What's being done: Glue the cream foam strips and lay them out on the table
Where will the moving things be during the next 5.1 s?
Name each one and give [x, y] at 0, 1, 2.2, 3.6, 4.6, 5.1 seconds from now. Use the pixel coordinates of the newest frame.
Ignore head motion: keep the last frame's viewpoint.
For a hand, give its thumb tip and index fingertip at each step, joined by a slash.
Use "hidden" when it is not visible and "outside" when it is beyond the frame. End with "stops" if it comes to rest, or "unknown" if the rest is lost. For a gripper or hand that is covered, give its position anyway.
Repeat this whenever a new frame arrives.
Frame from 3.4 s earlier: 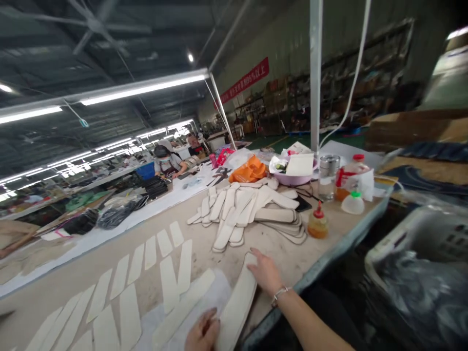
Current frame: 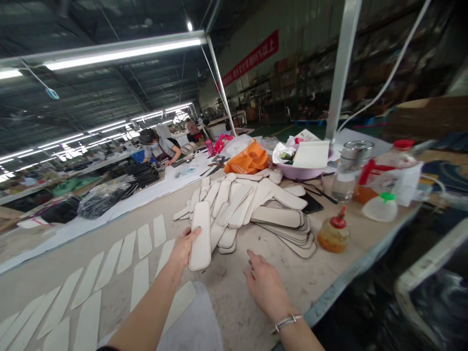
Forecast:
dark-edged beige backing piece: hidden hidden [231, 321] [211, 333] [205, 344] [205, 344]
cream foam strip: [88, 324] [88, 324] [88, 324] [63, 341] [182, 332] [204, 337]
left hand: [204, 225]/[200, 225] [233, 231]/[233, 223] outside outside outside outside
right hand: [249, 270]/[248, 251] [246, 277]/[243, 266] [252, 298]/[244, 281] [241, 288]/[239, 272] [236, 286]/[234, 284] [245, 291]/[244, 288]

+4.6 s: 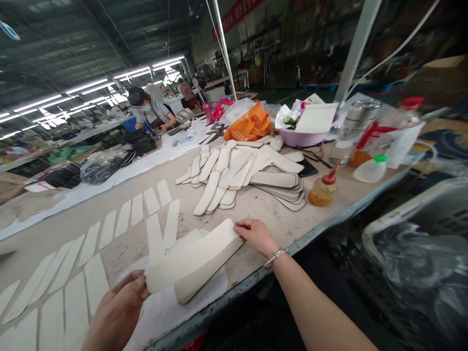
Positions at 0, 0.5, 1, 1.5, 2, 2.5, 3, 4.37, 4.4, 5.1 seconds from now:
cream foam strip: [193, 257] [208, 263] [211, 261] [213, 261] [212, 263] stops
left hand: [152, 281]/[149, 279] [174, 284]/[175, 295] [176, 284]/[176, 293] [180, 285]/[177, 293] [179, 315]/[184, 301] stops
right hand: [235, 229]/[234, 228] [242, 235]/[241, 232] [241, 235]/[242, 235] [241, 236]/[242, 235] [241, 236]/[242, 235] [242, 235]/[240, 235] [242, 236]/[240, 235] [191, 312]/[187, 276] [191, 313]/[188, 277] [213, 273]/[214, 246]

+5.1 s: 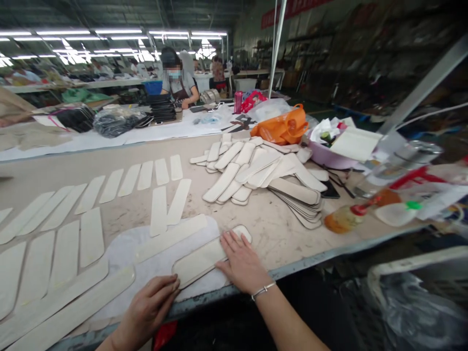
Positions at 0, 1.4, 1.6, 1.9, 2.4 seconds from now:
dark-edged beige backing piece: [212, 256] [212, 256] [212, 256] [212, 256] [211, 237]
cream foam strip: [212, 255] [212, 255] [212, 255] [212, 255] [215, 237]
left hand: [174, 294]/[181, 285] [193, 288]/[198, 260] [191, 288]/[198, 260] [187, 276]/[194, 258] [202, 242]/[198, 238]
right hand: [215, 264]/[220, 237] [195, 281]/[201, 245] [219, 256]/[226, 232] [230, 244]/[238, 224] [251, 237]/[254, 216]

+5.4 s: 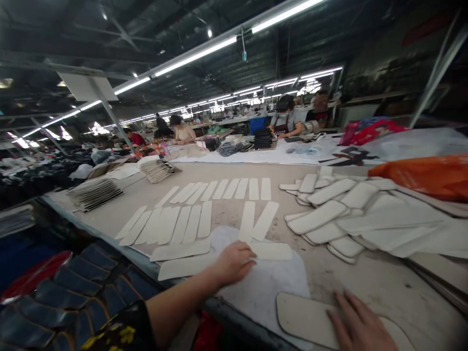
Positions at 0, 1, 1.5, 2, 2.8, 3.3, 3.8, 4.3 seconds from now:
cream foam strip: [205, 219] [233, 209] [319, 291] [331, 315] [332, 321] stops
left hand: [254, 264]/[256, 259] [232, 232]/[228, 224] [299, 288]/[296, 274] [297, 300]/[294, 295] [285, 302]/[276, 309] [280, 309]/[277, 301] [270, 315]/[287, 317] [271, 316]/[287, 318]
right hand: [336, 315]/[335, 295] [363, 305]/[357, 290] [386, 322]/[367, 314] [410, 343]/[397, 341] outside outside outside/[412, 350] outside

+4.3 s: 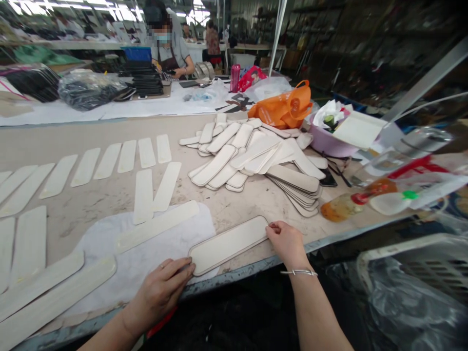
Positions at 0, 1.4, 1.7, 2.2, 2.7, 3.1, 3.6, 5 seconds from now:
left hand: [182, 278]/[196, 268] [184, 278]/[196, 268] [185, 277]/[198, 269] [187, 278]/[198, 268] [179, 269]/[189, 256] [237, 285]/[237, 247] [205, 285]/[213, 254] unknown
right hand: [270, 228]/[268, 228] [270, 229]/[267, 230] [271, 225]/[273, 224] [212, 277]/[217, 240] [248, 235]/[253, 217] [248, 236]/[252, 217] [211, 262]/[218, 230] [269, 231]/[272, 210]

